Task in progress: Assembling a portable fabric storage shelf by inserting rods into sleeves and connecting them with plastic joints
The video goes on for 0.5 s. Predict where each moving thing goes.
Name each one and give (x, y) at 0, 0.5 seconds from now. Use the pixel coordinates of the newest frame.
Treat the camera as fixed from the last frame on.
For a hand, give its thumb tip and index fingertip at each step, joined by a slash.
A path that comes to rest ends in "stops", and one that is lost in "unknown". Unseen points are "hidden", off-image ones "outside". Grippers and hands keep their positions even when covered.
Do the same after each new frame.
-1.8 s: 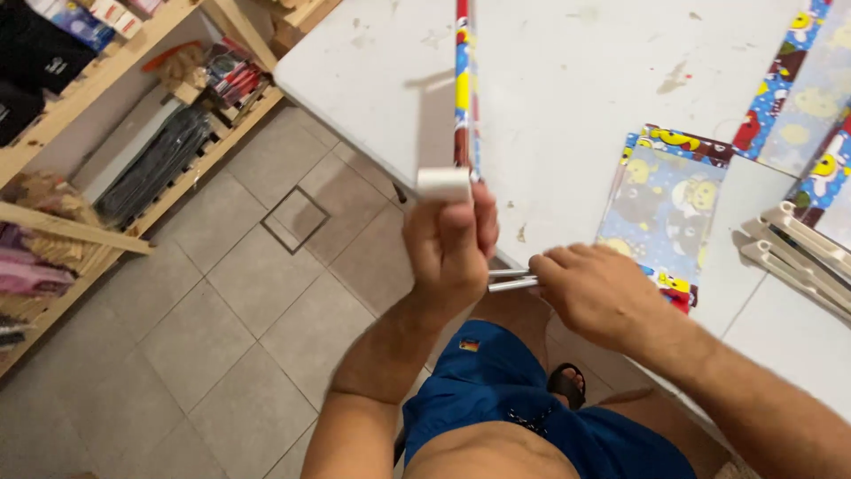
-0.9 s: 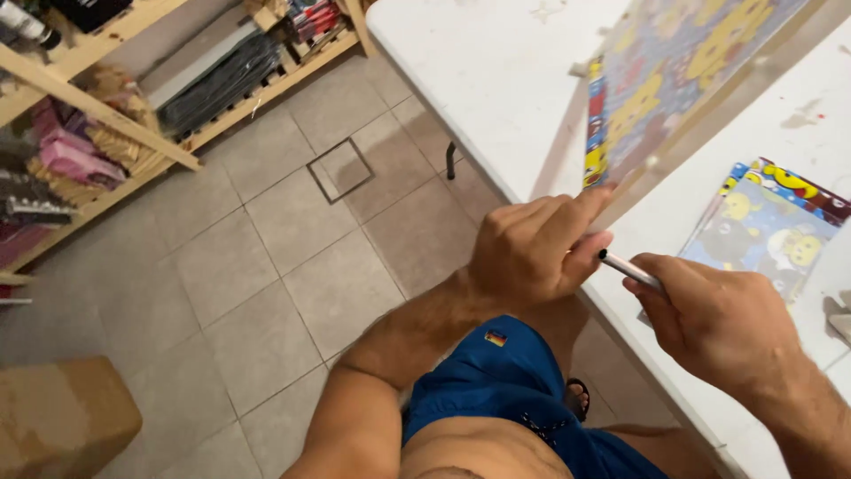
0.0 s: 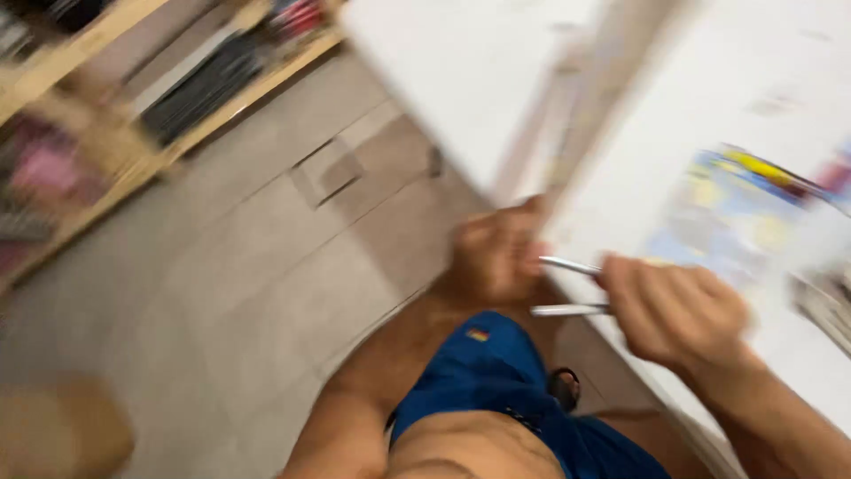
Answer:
large blue cartoon-print fabric panel: (585, 93) (665, 59)
pair of short metal rods: (582, 290) (643, 305)
left hand: (536, 246)/(540, 212) (573, 243)/(564, 197)
right hand: (602, 273)/(612, 268) (665, 293)/(681, 297)

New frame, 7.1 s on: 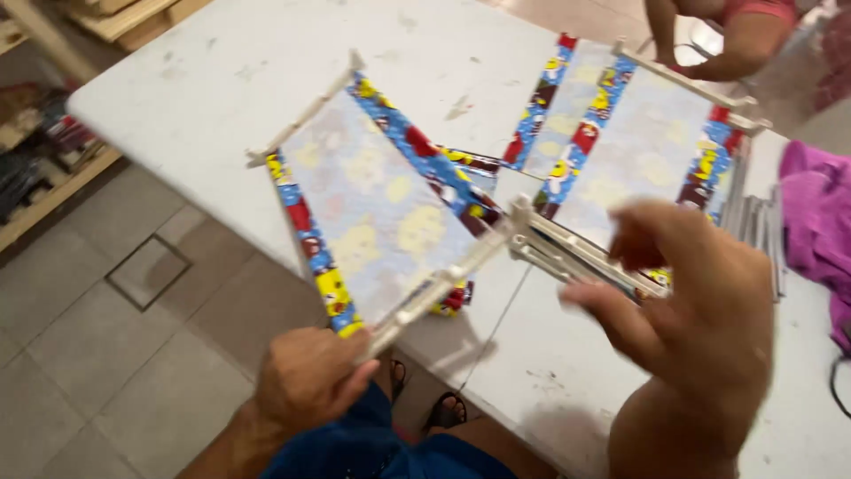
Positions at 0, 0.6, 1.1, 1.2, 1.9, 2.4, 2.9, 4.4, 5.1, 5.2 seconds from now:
large blue cartoon-print fabric panel: (372, 206) (350, 231) (274, 221) (269, 214) (223, 234) (183, 234) (155, 288) (454, 319) (38, 181) (58, 199)
white plastic connector bar: (439, 283) (428, 333) (322, 309) (346, 312) hidden hidden hidden (532, 390) outside outside
white plastic connector bar: (308, 110) (264, 127) (200, 120) (187, 111) (105, 141) (85, 116) (67, 199) hidden outside outside
left hand: (371, 364)/(368, 333) (363, 417)/(358, 386) (193, 349)/(186, 305) (190, 345)/(201, 304) (464, 470)/(435, 426) outside outside (480, 350)/(477, 280) outside/(373, 449) outside/(372, 455)
right hand: (573, 297)/(618, 228) (454, 297)/(467, 247) (422, 323)/(455, 276) (428, 333)/(460, 296) (443, 474)/(477, 466) outside outside (489, 366)/(489, 351) outside outside

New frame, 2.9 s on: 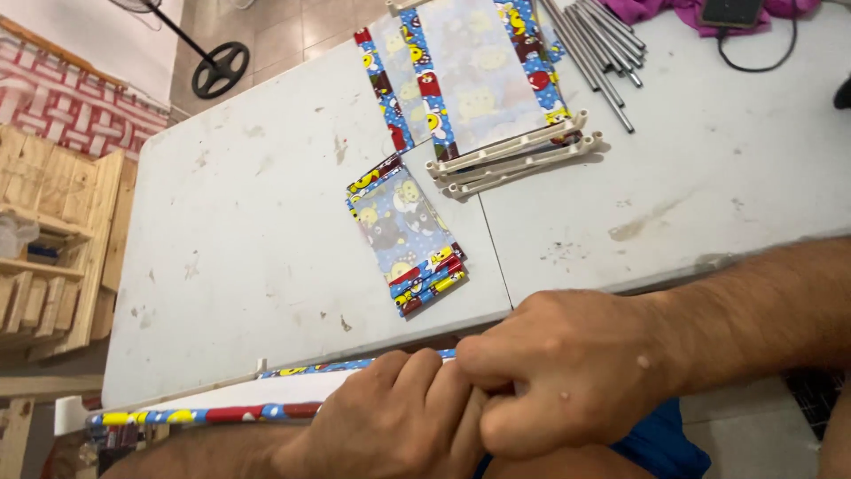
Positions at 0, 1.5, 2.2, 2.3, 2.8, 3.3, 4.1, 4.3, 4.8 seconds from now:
large blue cartoon-print fabric panel: (253, 397) (431, 270) (152, 401) (168, 405) (157, 418) (142, 415) (215, 338) (281, 297) (306, 300)
white plastic connector bar: hidden (491, 291) (519, 364) (532, 390) (523, 396) (526, 357) (613, 195) (615, 177) (384, 317)
white plastic connector bar: (173, 395) hidden (40, 433) outside outside outside (80, 357) (179, 308) (190, 313)
left hand: (482, 392)/(457, 413) (422, 262)/(403, 235) (473, 366)/(434, 365) (471, 359)/(442, 371) (450, 362)/(436, 384) (447, 365)/(440, 378) (335, 342)/(322, 328) (367, 332)/(364, 331) (409, 313)/(420, 302)
right hand: (495, 413)/(519, 395) (485, 275)/(480, 268) (489, 395)/(497, 373) (488, 396)/(513, 375) (486, 395)/(490, 381) (496, 398)/(517, 385) (688, 148)/(687, 155) (720, 154)/(711, 165) (482, 333)/(483, 301)

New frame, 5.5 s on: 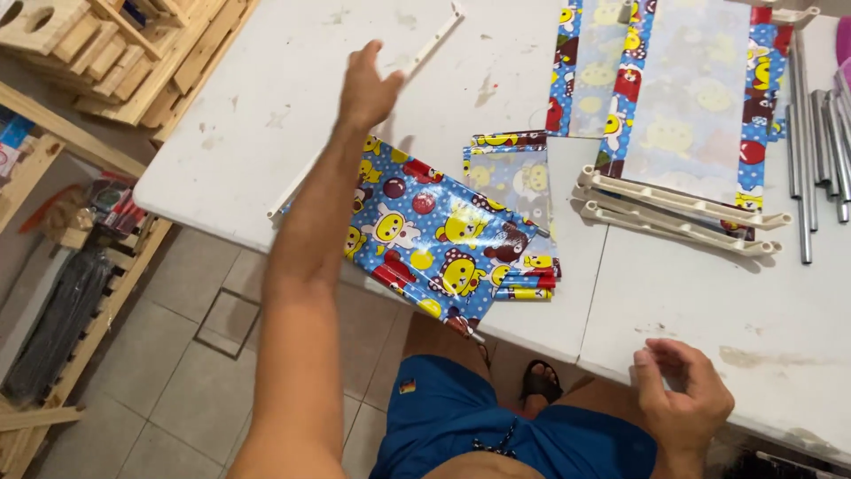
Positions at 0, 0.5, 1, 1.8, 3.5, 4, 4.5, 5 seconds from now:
large blue cartoon-print fabric panel: (425, 237) (423, 239) (404, 346) (262, 370) (553, 341) (553, 343) (525, 336) (397, 346)
white plastic connector bar: (423, 53) (425, 32) stops
white plastic connector bar: (299, 182) (323, 168) (278, 255) outside (704, 330) (726, 335) (688, 329) (563, 382)
small cartoon-print fabric sleeve: (511, 177) (511, 177) (541, 268) (505, 228) (505, 218) stops
left hand: (399, 77)/(378, 42) (305, 173)/(303, 180) (264, 214)/(270, 183) outside/(2, 345) unknown
right hand: (646, 350)/(661, 341) (641, 349)/(651, 344) (647, 398)/(664, 385) (499, 336)/(504, 284) (675, 370)/(674, 353) (678, 366)/(681, 349) (669, 369)/(669, 354) (566, 417)/(568, 402)

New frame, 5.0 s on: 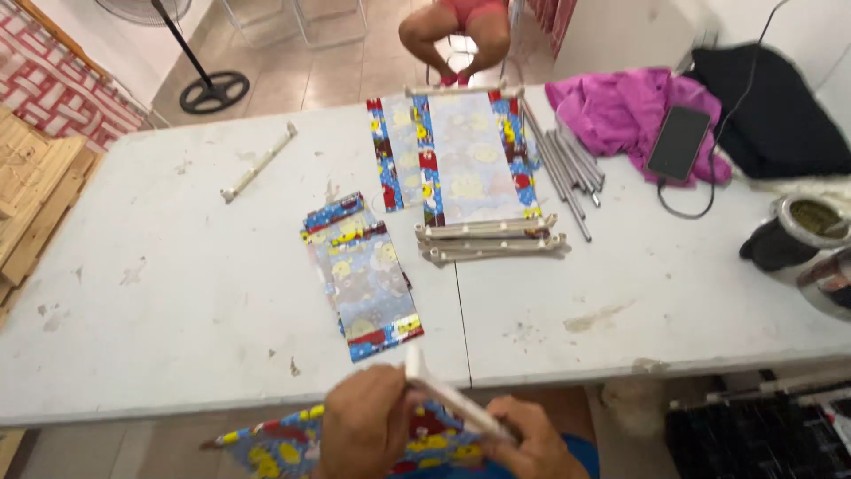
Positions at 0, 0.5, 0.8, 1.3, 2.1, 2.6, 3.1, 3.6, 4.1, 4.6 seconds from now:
large blue cartoon-print fabric panel: (299, 442) (302, 460) (304, 471) outside outside outside (404, 414) (258, 313) (237, 440) (371, 408)
white plastic connector bar: (459, 403) (454, 444) (474, 469) (470, 462) (464, 451) (494, 420) (533, 381) (114, 207) outside outside
left hand: (424, 392)/(408, 400) (465, 446)/(446, 466) (463, 468)/outside outside (464, 466)/outside (474, 475)/(454, 474) (407, 428)/(379, 422) (171, 387)/(183, 351) (218, 362)/(226, 334) outside/(212, 427)
right hand: (483, 438)/(482, 424) (453, 457)/(449, 445) (456, 467)/(469, 471) outside (449, 476)/(466, 476) outside/(473, 477) (502, 415)/(535, 405) (452, 428)/(452, 359) (524, 369)/(435, 411) (514, 376)/(509, 356)

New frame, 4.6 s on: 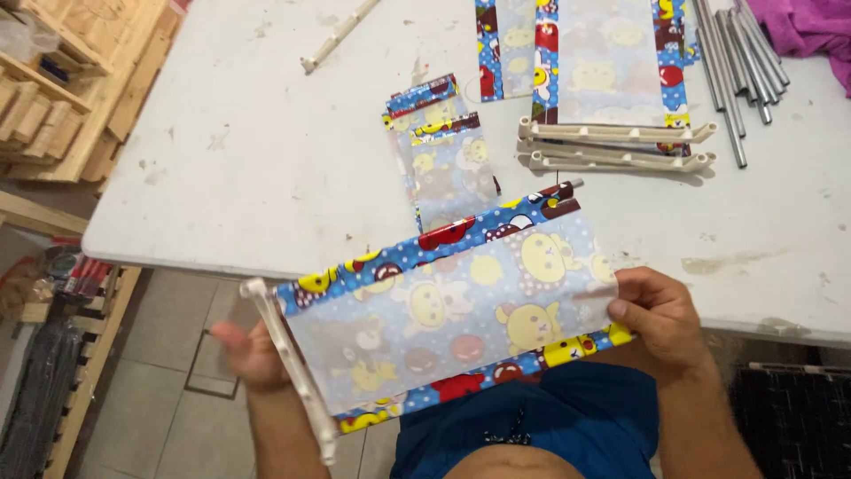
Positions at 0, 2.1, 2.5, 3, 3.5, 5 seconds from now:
large blue cartoon-print fabric panel: (452, 313) (510, 15) (435, 36) (441, 46) stops
white plastic connector bar: (295, 370) (121, 476) (155, 460) (295, 294) (349, 235) (313, 263)
long metal rod: hidden (78, 312) (149, 291) (501, 237) (603, 299) (553, 232)
long metal rod: hidden (254, 340) (321, 344) (520, 375) (550, 340) (537, 339)
left hand: (215, 328)/(297, 299) (70, 457)/(85, 451) (113, 438)/(130, 432) (280, 264)/(302, 263) (374, 233)/(375, 206) (283, 225)/(284, 181)
right hand: (608, 310)/(606, 288) outside (466, 71)/(462, 75) (706, 132)/(657, 133) (844, 432)/(763, 377) (767, 261)/(834, 289)

